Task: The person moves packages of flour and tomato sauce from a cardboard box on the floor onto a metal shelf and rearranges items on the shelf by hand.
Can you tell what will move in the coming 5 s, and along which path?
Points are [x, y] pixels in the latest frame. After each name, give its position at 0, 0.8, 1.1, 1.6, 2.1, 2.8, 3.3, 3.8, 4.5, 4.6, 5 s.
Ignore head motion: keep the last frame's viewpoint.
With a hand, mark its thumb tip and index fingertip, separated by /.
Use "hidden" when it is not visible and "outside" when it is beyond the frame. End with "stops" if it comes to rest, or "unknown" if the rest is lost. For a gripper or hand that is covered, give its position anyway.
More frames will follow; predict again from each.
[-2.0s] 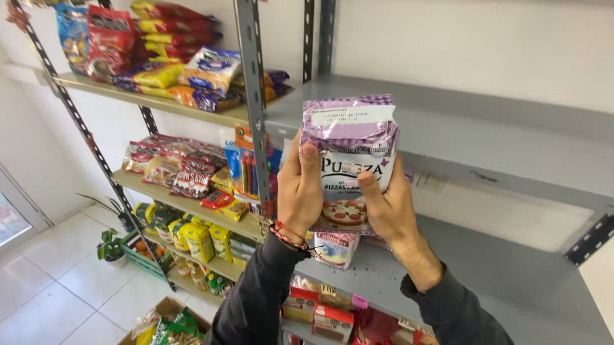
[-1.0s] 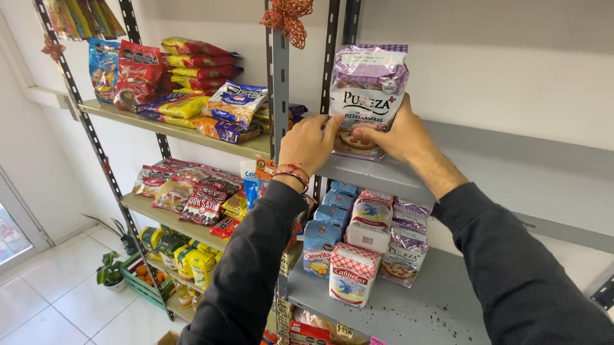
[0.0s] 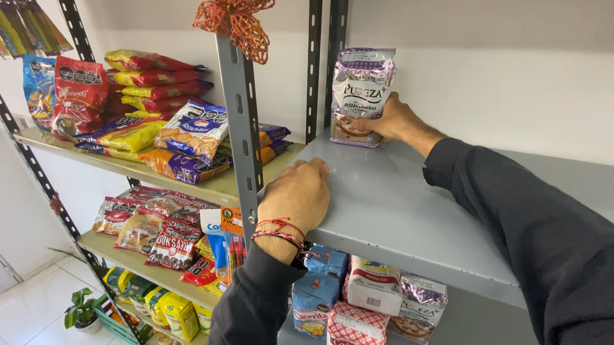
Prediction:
purple and white Pureza flour bag: [362, 98] [348, 70] stops
purple and white Pureza flour bag: [418, 309] [418, 309] [418, 309] [421, 313] [424, 322] outside outside [458, 174] [417, 164] stops
left hand: [321, 171]/[323, 179] [319, 156]/[300, 189] outside outside/[415, 336] outside/[399, 334] outside outside/[372, 291] [405, 140]/[366, 131] [384, 143]/[371, 129] [396, 153]/[377, 136] [404, 167]/[380, 142]
right hand: [350, 121]/[387, 105] [436, 333]/[448, 290] outside [404, 329]/[436, 306] [404, 332]/[430, 310] outside outside/[458, 278] [431, 157]/[438, 117] [381, 165]/[413, 125] [387, 182]/[418, 130] [394, 201]/[417, 130]

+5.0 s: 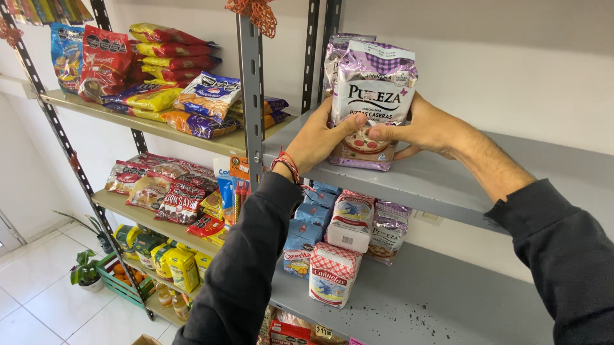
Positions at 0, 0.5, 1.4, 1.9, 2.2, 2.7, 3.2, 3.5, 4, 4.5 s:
purple and white Pureza flour bag: [371, 105] [358, 92] [344, 80] [344, 82] [384, 59] stops
purple and white Pureza flour bag: [387, 236] [387, 236] [387, 236] [387, 236] [387, 236] [387, 236] [387, 236] [387, 236] [387, 236] [393, 253]
left hand: [369, 115]/[357, 102] [343, 127]/[338, 114] [356, 140]/[361, 142] [357, 136]/[359, 143] [351, 134]/[353, 144] [358, 119]/[350, 133] [395, 289]/[398, 278] [397, 310]/[394, 302] [389, 297]/[385, 309] [387, 295]/[383, 306]
right hand: [361, 138]/[384, 94] [348, 115]/[382, 91] [343, 97]/[376, 95] [337, 110]/[383, 86] [365, 136]/[394, 143] [422, 243]/[429, 203] [423, 316]/[425, 287] [394, 343]/[386, 322] [392, 285]/[404, 271] [382, 248]/[401, 238]

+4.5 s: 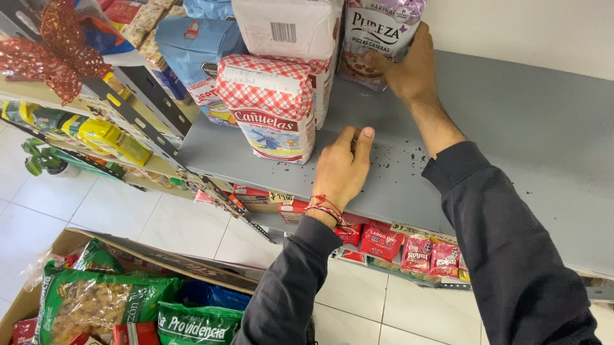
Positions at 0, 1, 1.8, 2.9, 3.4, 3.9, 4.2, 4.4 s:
purple and white Pureza flour bag: [378, 40] [473, 166] [404, 283] hidden hidden hidden hidden hidden
left hand: [367, 130]/[363, 147] [378, 143]/[368, 149] [354, 297]/[354, 206] unknown
right hand: [363, 52]/[399, 25] [437, 198]/[493, 135] [384, 267]/[385, 208] unknown

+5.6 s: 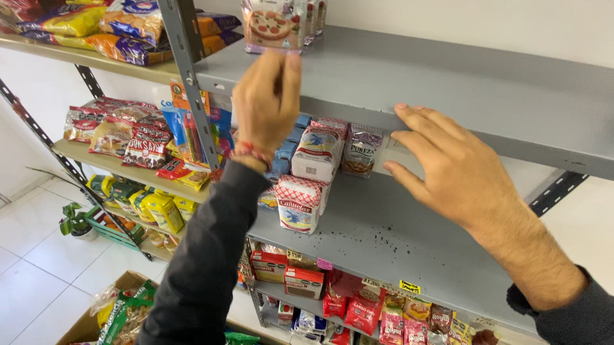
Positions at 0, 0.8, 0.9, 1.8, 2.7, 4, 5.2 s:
purple and white Pureza flour bag: [362, 150] [362, 150] [362, 150] [369, 174] [374, 237] outside [270, 7]
left hand: [294, 64]/[293, 83] [351, 221]/[349, 233] [353, 224]/[350, 236] [351, 223]/[347, 233] [370, 242]/[356, 236] outside/[234, 3] [247, 37]/[229, 6]
right hand: [386, 163]/[396, 138] [361, 213]/[368, 200] [360, 198]/[374, 185] [359, 193]/[376, 179] [361, 262]/[385, 239] [237, 42]/outside [265, 67]/[296, 34]

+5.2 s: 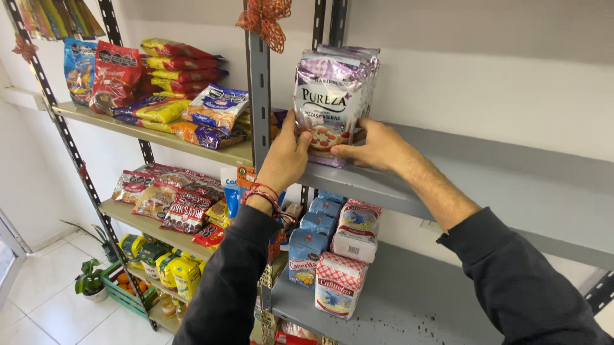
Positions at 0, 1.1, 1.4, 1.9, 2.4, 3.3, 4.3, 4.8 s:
purple and white Pureza flour bag: [328, 108] [329, 161] stops
red checkered Cañuelas flour bag: [357, 231] [357, 231] [357, 231] [357, 231] [357, 231] [355, 232] [389, 331] [394, 275]
left hand: [311, 132]/[296, 107] outside outside outside [334, 239]/[328, 233] [355, 232]/[342, 228] outside/[346, 303] [374, 314]/[327, 243]
right hand: [326, 155]/[348, 128] outside outside outside [360, 273]/[376, 260] [352, 222]/[366, 240] outside/[399, 304] [398, 325]/[404, 229]

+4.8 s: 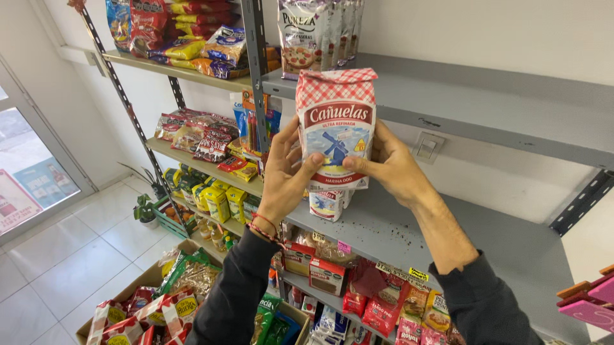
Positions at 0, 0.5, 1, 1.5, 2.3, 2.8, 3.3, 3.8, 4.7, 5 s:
red checkered Cañuelas flour bag: [336, 130] [373, 38] [386, 38] [396, 29] [394, 26] [392, 23] [375, 56] stops
left hand: [321, 156]/[296, 116] [356, 57]/[342, 13] [371, 67]/[365, 68] [375, 76]/[366, 88] [372, 79]/[364, 91] [371, 78]/[364, 90] [360, 53]/[348, 70] [300, 179]/[299, 178] [313, 192]/[296, 178] [313, 191]/[294, 180]
right hand: [337, 162]/[353, 108] [369, 69]/[385, 32] [377, 59]/[407, 34] [387, 49]/[414, 29] [386, 44]/[409, 28] [385, 53]/[416, 37] [377, 117]/[390, 107] [315, 221]/[317, 217] [291, 207]/[298, 197] [302, 203]/[309, 195]

